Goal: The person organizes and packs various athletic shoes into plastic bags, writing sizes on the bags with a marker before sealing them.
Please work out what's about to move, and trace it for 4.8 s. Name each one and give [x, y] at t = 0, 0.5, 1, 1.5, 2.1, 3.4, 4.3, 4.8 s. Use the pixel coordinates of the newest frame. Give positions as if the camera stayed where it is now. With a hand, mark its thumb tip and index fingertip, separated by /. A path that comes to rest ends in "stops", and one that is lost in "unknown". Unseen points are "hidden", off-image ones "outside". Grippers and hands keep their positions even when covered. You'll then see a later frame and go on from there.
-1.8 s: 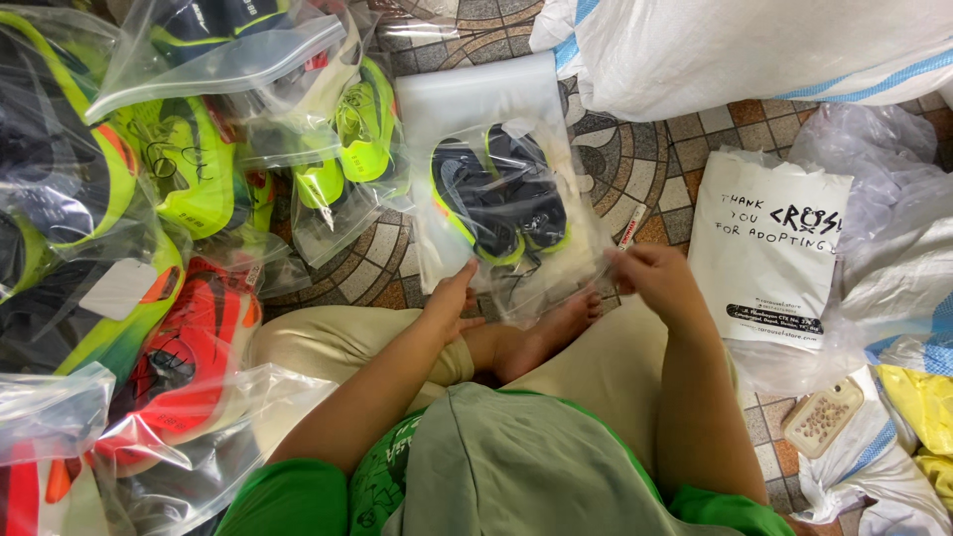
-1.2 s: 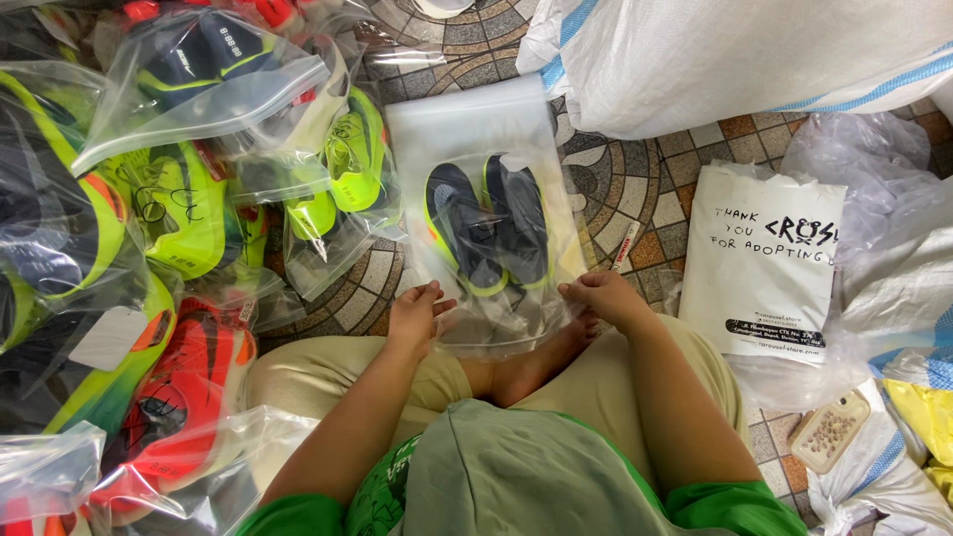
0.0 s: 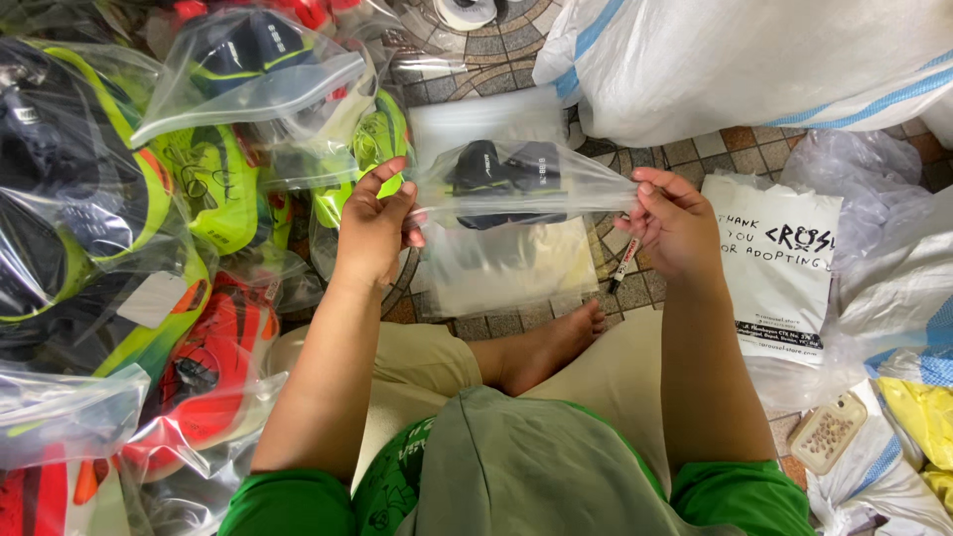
clear zip bag with navy and neon shoes: [506, 185] [494, 235] [493, 188] [490, 176] [491, 184] stops
left hand: [408, 193]/[401, 173] [440, 289]/[445, 284] [417, 257]/[414, 235] [501, 268]/[499, 283] [527, 283]/[524, 287] [539, 300]/[543, 306] [529, 288]/[527, 292] [525, 284]/[522, 290]
right hand: [643, 192]/[640, 177] [585, 307]/[574, 303] [553, 266]/[553, 252] [551, 288]/[556, 286] [545, 299]/[551, 299] [542, 311]/[546, 311] [539, 300]/[543, 300] [541, 298]/[549, 297]

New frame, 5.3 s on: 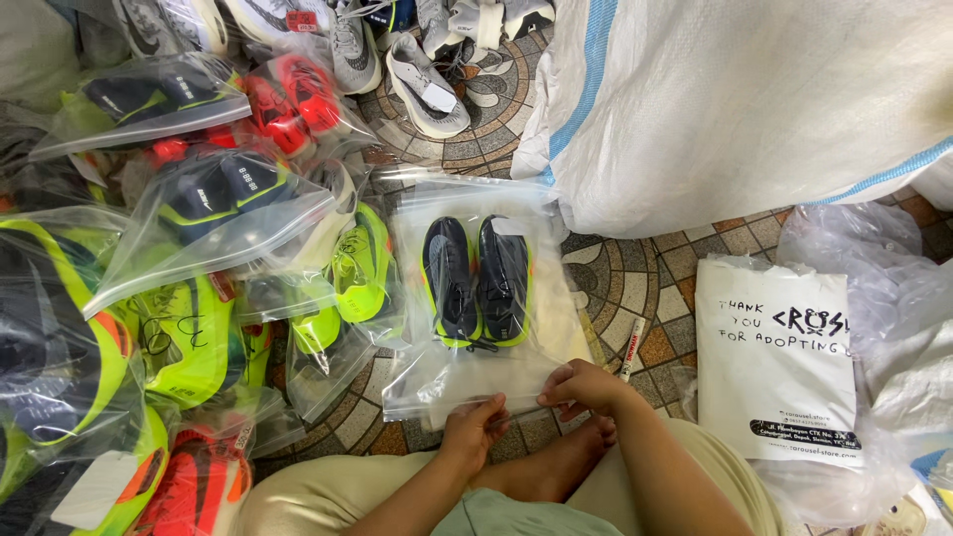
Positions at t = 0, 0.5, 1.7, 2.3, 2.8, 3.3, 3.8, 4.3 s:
clear zip bag with navy and neon shoes: [478, 290] [477, 287] [478, 286] [479, 285] [479, 286] [488, 294] [275, 166] [172, 139]
left hand: [506, 397]/[503, 403] [485, 399]/[483, 410] [430, 400]/[428, 413] [411, 402]/[412, 417] [386, 399]/[407, 412] [364, 335]/[387, 364] outside outside/[48, 258]
right hand: [539, 408]/[548, 407] [539, 409]/[547, 405] [542, 402]/[550, 400] [543, 404]/[551, 404] [540, 401]/[549, 401] [577, 327]/[559, 338] [377, 187]/[347, 193] [125, 183]/[186, 148]

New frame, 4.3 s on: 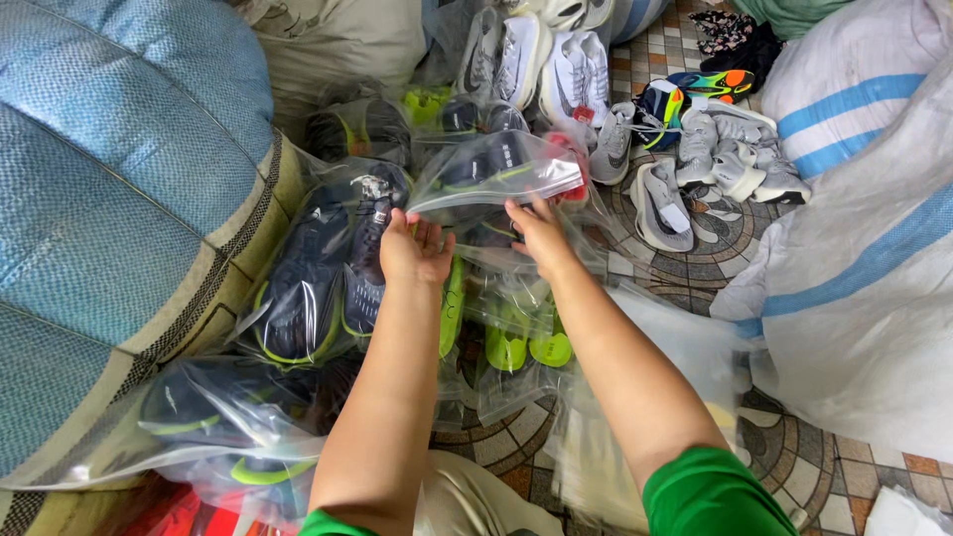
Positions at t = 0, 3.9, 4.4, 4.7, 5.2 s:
grey running shoe with tag: [661, 207] [661, 207] [684, 310] [694, 302] [609, 440]
grey running shoe: [612, 144] [697, 194] [848, 171] [905, 253] outside
right hand: [502, 198]/[530, 187] [651, 266]/[694, 231] [805, 230]/[818, 205] [906, 222]/[931, 195] [887, 439]/[857, 417]

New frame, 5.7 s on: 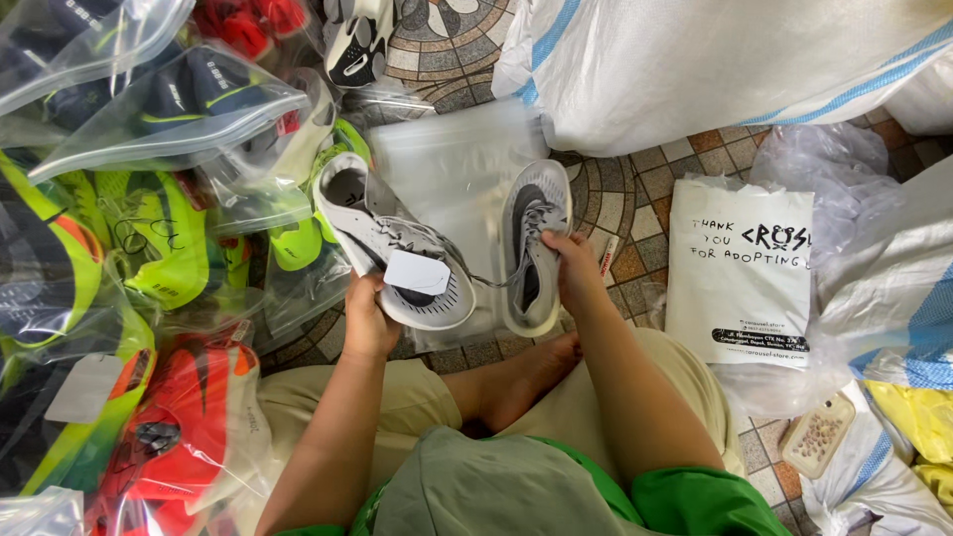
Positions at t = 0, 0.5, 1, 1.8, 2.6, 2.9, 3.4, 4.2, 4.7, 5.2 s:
grey running shoe with tag: [393, 246] [495, 247] [560, 222] [546, 247] stops
grey running shoe: [535, 246] [590, 230] [590, 230] [492, 253] [481, 254] stops
red and white shoe tag: [417, 272] [502, 292] [508, 254] [517, 195] [521, 187] [522, 184] [590, 231] [588, 222] [586, 224] [761, 227]
left hand: [387, 278]/[382, 248] [484, 278]/[460, 230] [523, 228]/[543, 182] [490, 301]/[456, 265] [424, 281]/[344, 318] [431, 284]/[348, 316] [428, 287]/[347, 317] [418, 286]/[343, 321] stops
right hand: [536, 233]/[546, 229] [545, 231]/[547, 232] [554, 283]/[568, 202] [560, 273]/[553, 279] [511, 213]/[514, 193] [515, 193]/[522, 193] [597, 232]/[593, 225] [605, 226]/[600, 213] [604, 229]/[599, 216] [506, 322]/[501, 288]

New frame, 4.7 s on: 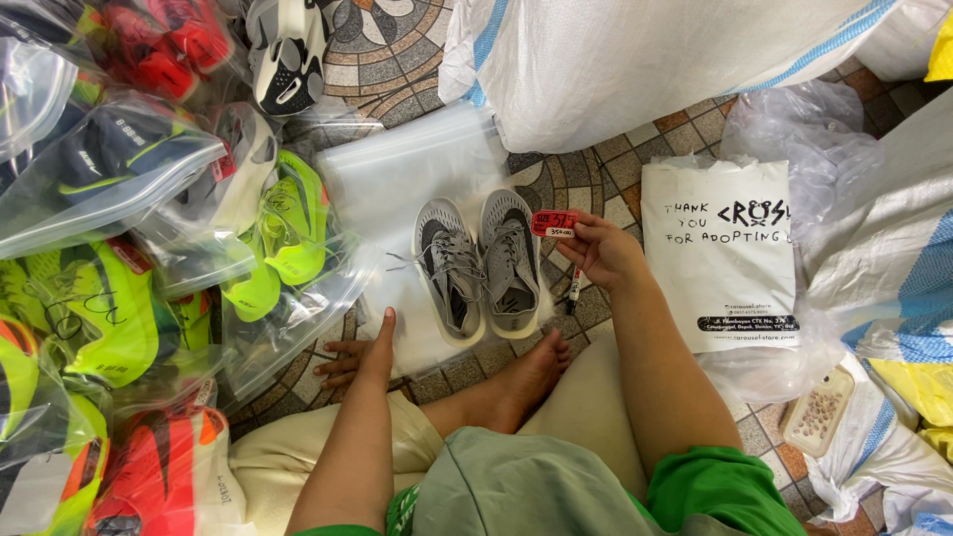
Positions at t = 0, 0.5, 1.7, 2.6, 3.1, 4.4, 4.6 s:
grey running shoe with tag: [511, 264] [511, 264] [702, 234] stops
grey running shoe: [450, 271] [450, 271] [637, 229] stops
white marker pen: [575, 287] [575, 287] [575, 287] [594, 253] [508, 309] [494, 350] [480, 315]
black marker cap: [570, 307] [570, 307] [570, 307] [511, 313] [472, 317] [412, 339] [411, 333]
red and white shoe tag: [555, 225] [736, 208] [736, 208] [736, 208] hidden hidden hidden
left hand: [394, 312]/[321, 357] [394, 308]/[323, 355] [422, 337]/[321, 353] [421, 332]/[324, 355] [487, 329]/[485, 343] [421, 359]/[406, 334] [444, 359]/[425, 337]
right hand: [574, 229]/[567, 216] [481, 343]/[473, 307] [636, 303]/[653, 286] [560, 290]/[573, 278] [482, 311]/[493, 316] [494, 307]/[519, 310] [507, 283]/[506, 268]

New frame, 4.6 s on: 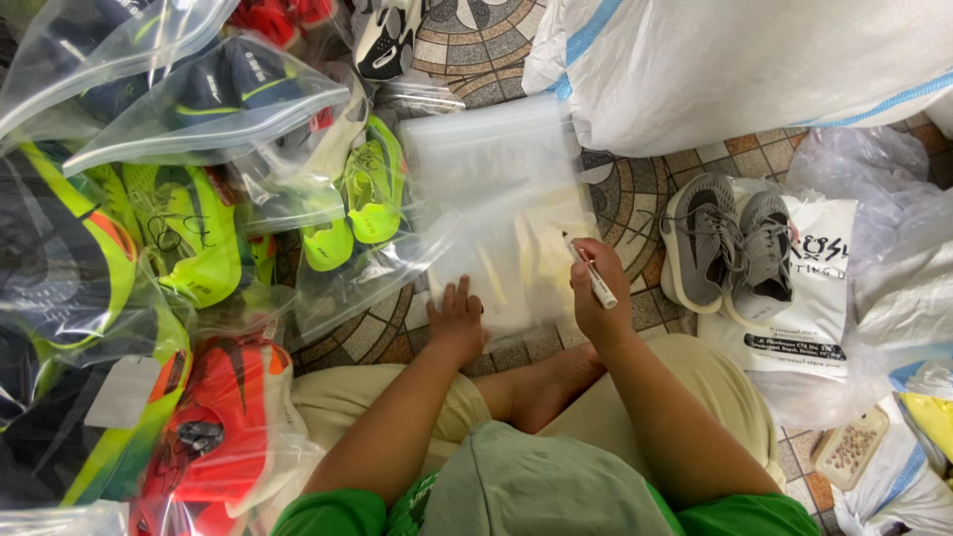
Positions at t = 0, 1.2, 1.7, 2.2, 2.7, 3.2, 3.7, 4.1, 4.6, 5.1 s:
white marker pen: [593, 274] [507, 219] [508, 228] [530, 218] [533, 222] [546, 218] [549, 219] [553, 205] [558, 293] [544, 323]
black marker cap: [464, 305] [460, 281] [461, 281] [461, 279] [460, 280] [461, 281] [461, 280] [461, 278] [474, 280] [483, 315]
left hand: [490, 335]/[474, 312] [479, 308]/[460, 296] [480, 310]/[459, 296] [478, 308]/[459, 295] [480, 307]/[460, 295] [480, 309]/[459, 294] [481, 308]/[461, 294] [479, 307]/[460, 293] [487, 284]/[478, 279] [496, 320]/[493, 306]
right hand: [584, 263]/[581, 250] [485, 220]/[491, 212] [491, 231]/[495, 225] [511, 219]/[514, 215] [513, 225]/[515, 222] [524, 218]/[527, 216] [528, 220]/[531, 218] [533, 202]/[538, 201] [584, 280]/[557, 287] [531, 316]/[530, 317]

